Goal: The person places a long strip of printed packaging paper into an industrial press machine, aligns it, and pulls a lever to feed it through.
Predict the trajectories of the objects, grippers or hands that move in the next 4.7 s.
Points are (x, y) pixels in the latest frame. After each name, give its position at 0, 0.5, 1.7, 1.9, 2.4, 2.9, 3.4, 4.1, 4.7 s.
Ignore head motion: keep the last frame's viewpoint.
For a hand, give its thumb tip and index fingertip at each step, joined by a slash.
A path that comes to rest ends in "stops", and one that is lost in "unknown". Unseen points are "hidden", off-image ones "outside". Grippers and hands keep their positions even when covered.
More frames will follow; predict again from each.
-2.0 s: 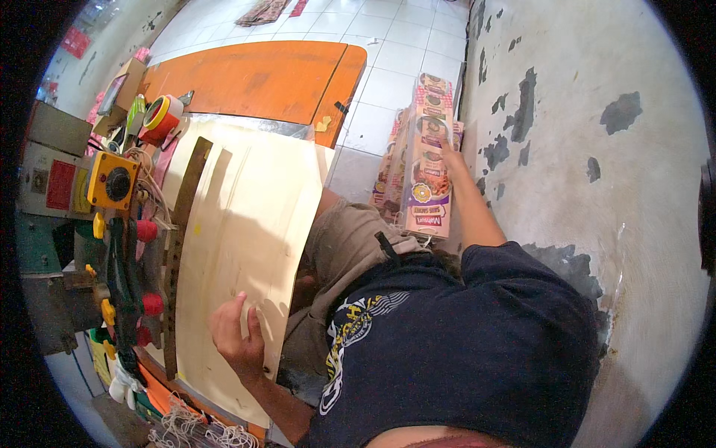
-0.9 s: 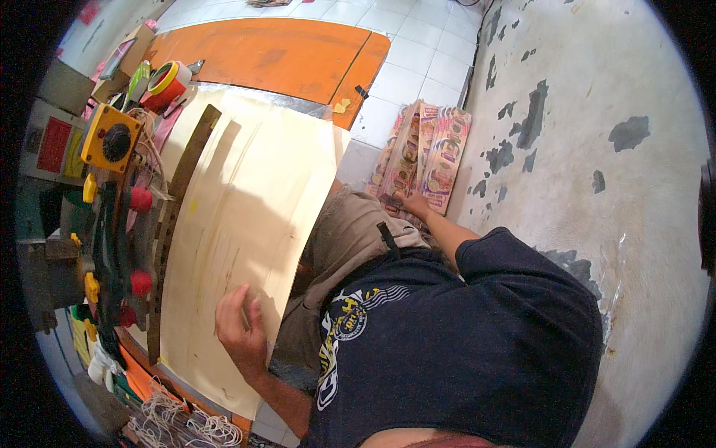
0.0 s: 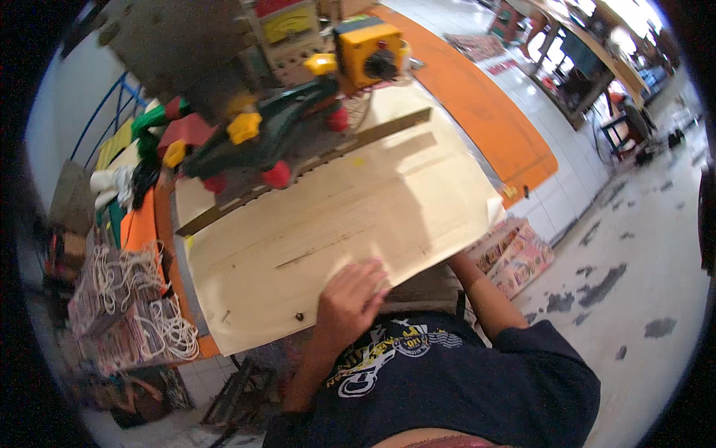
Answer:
long pink printed packaging strip in clear sleeve: (95, 286) (95, 286) (95, 286) (95, 286) (91, 292) (91, 298) (115, 291) (191, 272) (258, 260)
left hand: (384, 291)/(381, 275) (380, 343)/(410, 303) (98, 318)/(93, 315) (101, 300)/(91, 298) (102, 303)/(97, 303) (89, 308)/(87, 309) (158, 314)/(141, 313) (184, 348)/(181, 329) (215, 317)/(220, 287)
right hand: (420, 236)/(423, 228) (412, 343)/(393, 338) (367, 247)/(369, 251) (367, 245)/(367, 248) (368, 247)/(368, 250) (365, 246)/(366, 249) (345, 256)/(347, 259) (320, 243)/(304, 238) (409, 178)/(393, 170)

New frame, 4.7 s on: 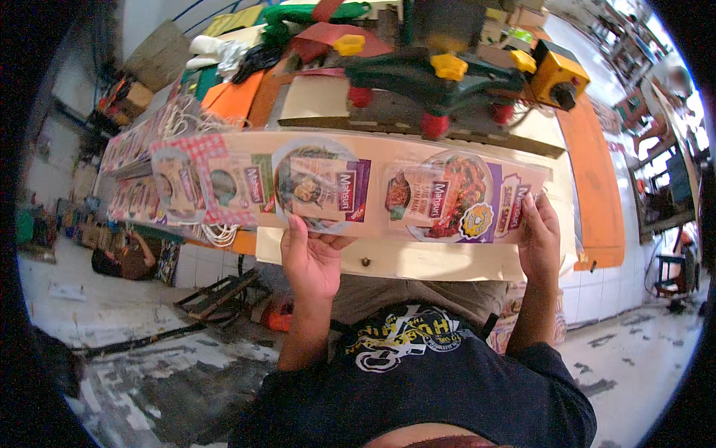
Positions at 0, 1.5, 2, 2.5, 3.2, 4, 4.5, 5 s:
long pink printed packaging strip in clear sleeve: (349, 188) (454, 224) (441, 223) (430, 226) (431, 218) (433, 208) (432, 203) (410, 189)
left hand: (287, 218)/(309, 193) (240, 218)/(252, 209) (257, 195)/(271, 192) (249, 200)/(262, 200) (235, 186)/(240, 178) (278, 180)/(277, 167) (285, 180)/(273, 158) (290, 161)/(287, 148)
right hand: (530, 197)/(518, 182) (593, 215)/(578, 209) (592, 209)/(576, 202) (584, 204)/(565, 200) (582, 204)/(564, 195) (595, 207)/(580, 199) (590, 207)/(576, 201) (563, 201)/(560, 197)

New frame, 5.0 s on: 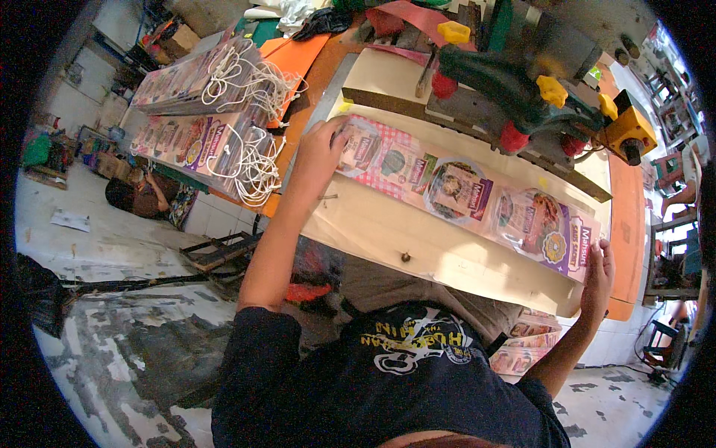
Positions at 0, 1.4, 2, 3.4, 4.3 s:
long pink printed packaging strip in clear sleeve: (468, 195) (478, 182) stops
left hand: (347, 132)/(345, 118) (336, 121)/(341, 109) (335, 124)/(343, 111) (334, 124)/(340, 112) (348, 128)/(349, 115)
right hand: (597, 246)/(594, 241) (580, 225)/(585, 215) (586, 223)/(588, 229) (585, 221)/(589, 230) (590, 221)/(591, 218)

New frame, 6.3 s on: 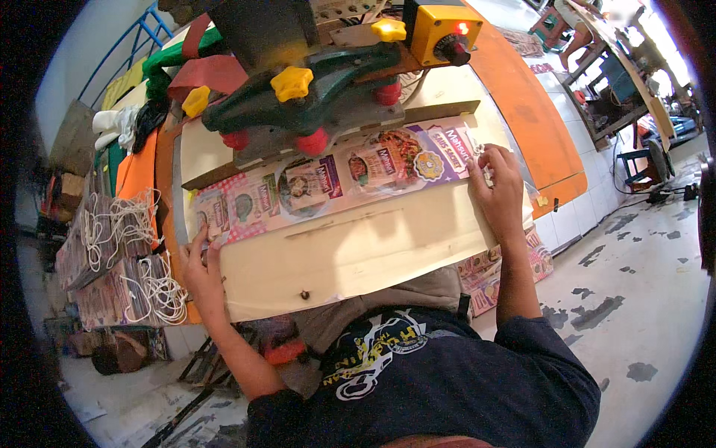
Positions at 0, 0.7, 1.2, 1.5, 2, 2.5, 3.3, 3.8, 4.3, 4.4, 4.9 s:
long pink printed packaging strip in clear sleeve: (324, 183) (320, 183) (321, 183) (322, 182) (321, 181) (322, 183) (345, 192) (399, 207) (409, 216) (402, 223) (408, 221)
left hand: (214, 242)/(202, 229) (216, 241)/(202, 229) (215, 244)/(201, 230) (215, 243)/(202, 229) (203, 214)/(195, 201) (203, 215)/(189, 199) (210, 244)/(207, 233) (266, 251)/(262, 225) (289, 258)/(282, 222) (291, 257)/(285, 221) (309, 253)/(299, 218)
right hand: (474, 164)/(484, 165) (474, 163)/(483, 159) (474, 165)/(483, 162) (474, 165)/(484, 161) (457, 149)/(458, 131) (464, 142)/(471, 123) (509, 143)/(506, 134) (506, 123)/(517, 96) (292, 232)/(266, 215) (283, 236)/(263, 220) (281, 223)/(271, 211)

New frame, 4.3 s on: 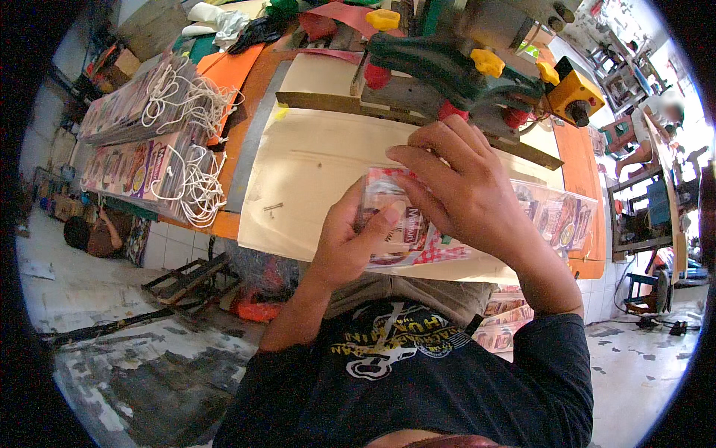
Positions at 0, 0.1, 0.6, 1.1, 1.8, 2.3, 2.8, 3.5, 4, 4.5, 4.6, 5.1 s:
long pink printed packaging strip in clear sleeve: (509, 218) (511, 218) (516, 218) (510, 223) (428, 213) (422, 192) (423, 215) (436, 216) (438, 234) (434, 255) (431, 260) (436, 278)
left hand: (394, 207)/(394, 176) (397, 207)/(397, 177) (415, 211)/(412, 180) (404, 213)/(403, 184) (211, 204)/(218, 188) (230, 156)/(218, 143) (527, 192)/(523, 165) (565, 206)/(551, 197) (557, 240)/(536, 227) (539, 276)/(514, 276) (538, 283)/(511, 283) (533, 298)/(505, 292)
right hand: (417, 185)/(410, 158) (412, 183)/(407, 161) (418, 172)/(421, 157) (477, 136)/(482, 136) (569, 200)/(578, 190) (560, 216)/(539, 211) (540, 230)/(522, 214) (527, 241)/(517, 220) (511, 262)/(510, 241) (497, 281)/(491, 272) (494, 288)/(487, 276) (491, 304)/(480, 283)

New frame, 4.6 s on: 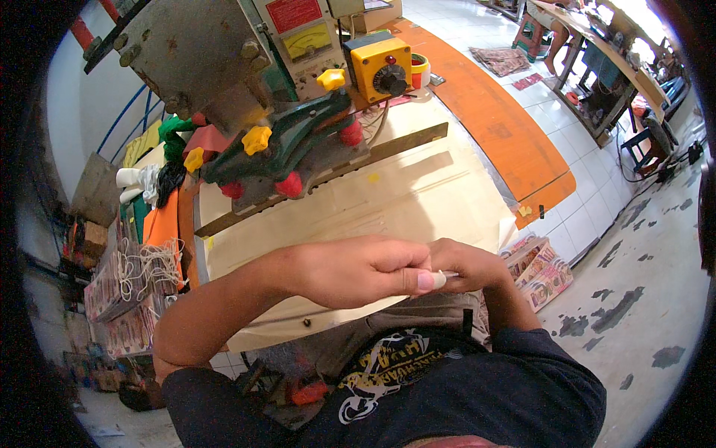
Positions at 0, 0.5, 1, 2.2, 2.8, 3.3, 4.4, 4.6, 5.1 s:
long pink printed packaging strip in clear sleeve: (324, 311) (335, 324) (342, 303) (350, 335) (344, 316) (342, 247) (536, 240) (553, 220) (481, 231)
left hand: (431, 283)/(416, 292) (428, 302)/(409, 305) (418, 270)/(401, 244) (444, 311)/(423, 303) (417, 267)/(404, 277) (174, 172)/(191, 180) (55, 337)/(58, 336) (58, 341)/(63, 344) unknown
right hand: (421, 296)/(411, 288) (426, 312)/(406, 299) (414, 280)/(400, 270) (423, 309)/(410, 296) (424, 282)/(405, 272) (494, 216)/(489, 205) (602, 165)/(592, 156) (617, 170)/(608, 161) (575, 155)/(562, 143)

